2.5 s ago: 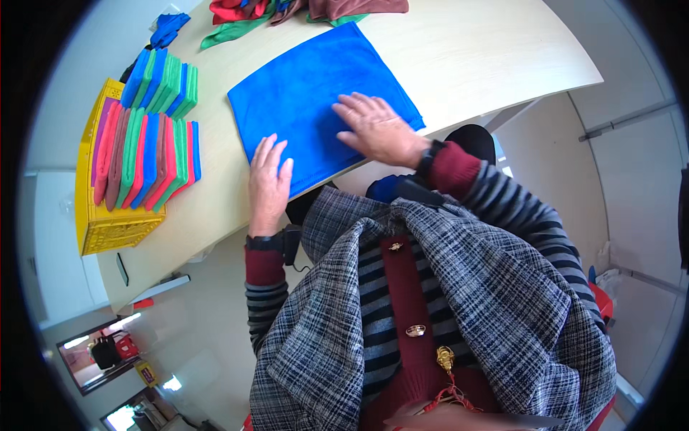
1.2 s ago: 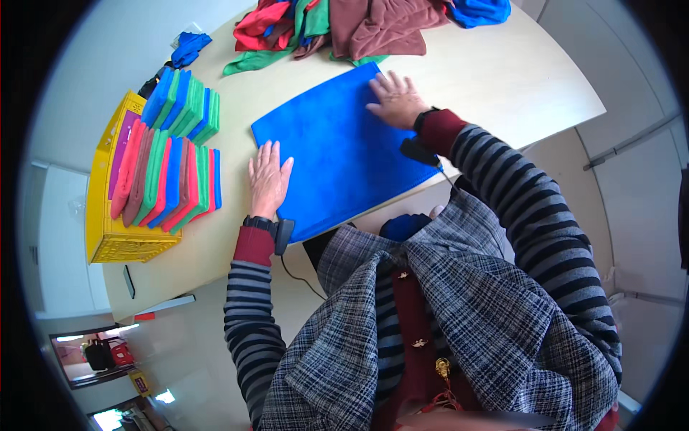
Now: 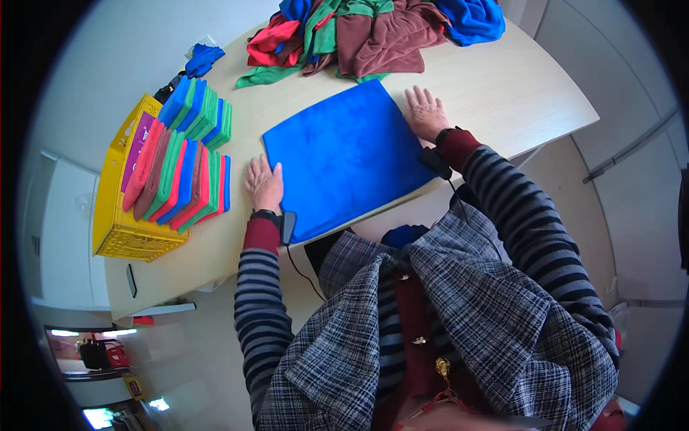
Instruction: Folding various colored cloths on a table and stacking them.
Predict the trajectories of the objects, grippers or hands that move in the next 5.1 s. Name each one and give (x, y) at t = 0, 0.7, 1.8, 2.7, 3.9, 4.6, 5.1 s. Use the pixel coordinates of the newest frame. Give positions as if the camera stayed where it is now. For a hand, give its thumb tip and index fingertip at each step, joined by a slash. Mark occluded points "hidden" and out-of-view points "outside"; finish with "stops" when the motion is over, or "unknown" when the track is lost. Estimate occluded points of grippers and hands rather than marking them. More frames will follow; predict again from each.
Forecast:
blue cloth: (347, 157) (347, 157) (347, 157) (344, 164) (333, 157) (341, 164) (346, 172)
left hand: (281, 163)/(263, 154) (309, 199)/(290, 182) (291, 195)/(274, 177) (303, 247)/(301, 240) (269, 171)/(264, 170) (278, 202)/(263, 189) (283, 211)/(268, 199)
right hand: (398, 116)/(403, 95) (383, 160)/(382, 135) unknown

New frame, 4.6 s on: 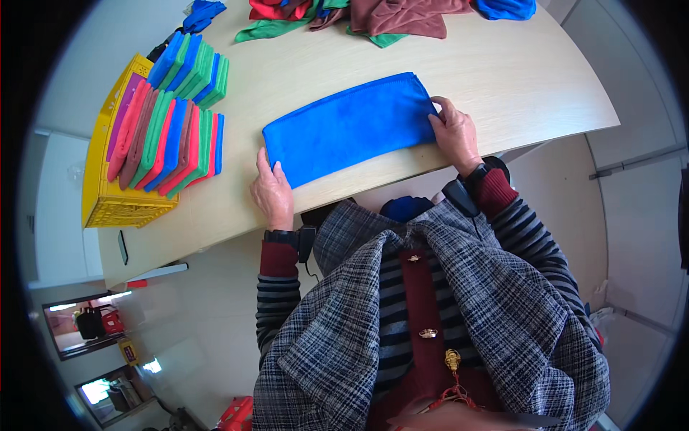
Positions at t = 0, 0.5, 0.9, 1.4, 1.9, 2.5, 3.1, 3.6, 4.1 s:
left hand: (276, 164)/(261, 149) (282, 174)/(265, 161) (356, 178)/(349, 148) (321, 203)/(307, 177) (346, 144)/(336, 120) (296, 155)/(276, 139) (337, 137)/(331, 120) (348, 393)/(266, 324) outside/(279, 420)
right hand: (431, 116)/(434, 101) (438, 128)/(439, 111) (380, 166)/(373, 130) (420, 175)/(417, 137) (355, 142)/(354, 113) (407, 115)/(412, 89) (366, 133)/(363, 104) (386, 137)/(386, 110) unknown

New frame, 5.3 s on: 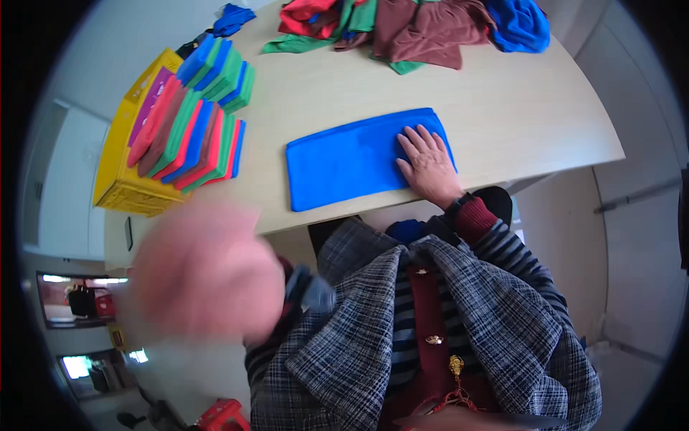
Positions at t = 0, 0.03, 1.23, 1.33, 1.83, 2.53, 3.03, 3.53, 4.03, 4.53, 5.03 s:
blue cloth: (368, 159) (368, 159) (361, 163) (358, 163) (352, 157) (389, 144) (377, 152) stops
left hand: (216, 294)/(223, 253) (240, 199)/(242, 175) (293, 167)/(295, 165) (290, 169)/(292, 167) (303, 118)/(310, 121) (405, 123)/(394, 134) (370, 166)/(361, 140) (378, 174)/(362, 139) unknown
right hand: (398, 162)/(400, 135) (398, 161)/(400, 135) (378, 165)/(378, 136) (365, 168)/(365, 139) (347, 182)/(343, 155) (378, 221)/(366, 198) (378, 223)/(367, 199) (370, 154)/(372, 127) (384, 154)/(386, 124) unknown

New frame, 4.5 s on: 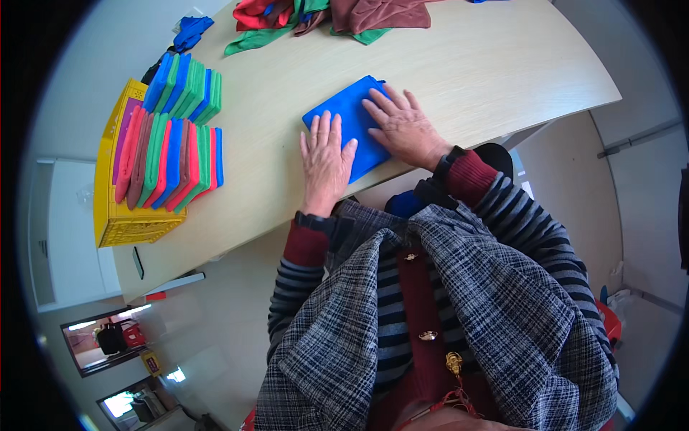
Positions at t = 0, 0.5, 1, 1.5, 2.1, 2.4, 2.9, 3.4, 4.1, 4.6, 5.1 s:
blue cloth: (357, 127) (357, 127) (357, 127) (357, 127) (344, 163) (333, 195) (111, 121) (127, 137) (117, 152) stops
brown cloth: (382, 14) (382, 14) (382, 14) (382, 14) (382, 14) (382, 14) (382, 14) (382, 14) (382, 14) outside (362, 107)
left hand: (352, 141)/(333, 116) (356, 151)/(336, 125) (358, 140)/(339, 115) (361, 142)/(337, 119) (337, 203)/(332, 197) (316, 205)/(319, 192) (82, 147)/(92, 135) (122, 168)/(113, 165) (331, 43)/(325, 44) (350, 24)/(346, 30) (256, 162)/(253, 156)

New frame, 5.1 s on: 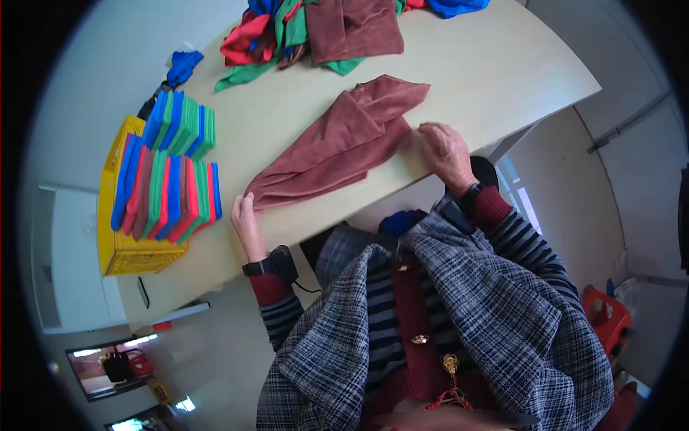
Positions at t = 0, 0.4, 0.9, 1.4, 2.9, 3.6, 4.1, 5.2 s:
brown cloth: (342, 140) (331, 163) (317, 160) (333, 140) (225, 218) (375, 163) (392, 175) (404, 188)
left hand: (253, 195)/(251, 190) (347, 199)/(338, 195) (327, 183)/(320, 177) (216, 209)/(216, 201) (127, 243)/(127, 236) (199, 175)/(201, 175) (309, 138)/(310, 141) (397, 164)/(394, 158)
right hand: (420, 149)/(415, 130) (402, 167)/(391, 154) (389, 116)/(386, 111) (461, 46)/(456, 44) unknown

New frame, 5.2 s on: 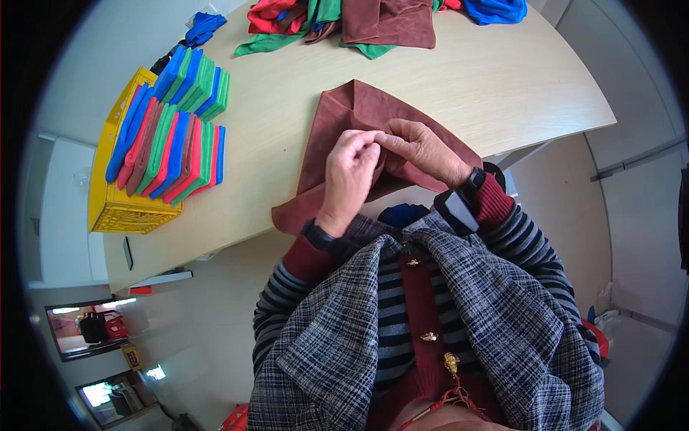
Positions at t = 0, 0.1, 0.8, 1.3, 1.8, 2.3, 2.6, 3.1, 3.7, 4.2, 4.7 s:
brown cloth: (371, 156) (377, 147) (376, 139) (360, 48) (352, 85) (339, 20) (348, 116) (348, 126) (346, 130) stops
left hand: (374, 140)/(373, 135) (359, 122)/(361, 118) (298, 74)/(295, 75) (197, 42)/(199, 42) (179, 58)/(191, 49) (173, 62)/(186, 55) (252, 169)/(253, 162) (365, 214)/(367, 205) (368, 217)/(366, 214) (362, 216)/(359, 213) (356, 217)/(355, 215)
right hand: (380, 137)/(380, 146) (385, 137)/(385, 146) (453, 111)/(451, 111) (493, 13)/(488, 10) outside (460, 17)/(460, 5) (390, 178)/(390, 172) (412, 119)/(415, 112) (423, 82)/(428, 82) (437, 90)/(438, 89) (434, 92)/(437, 92)

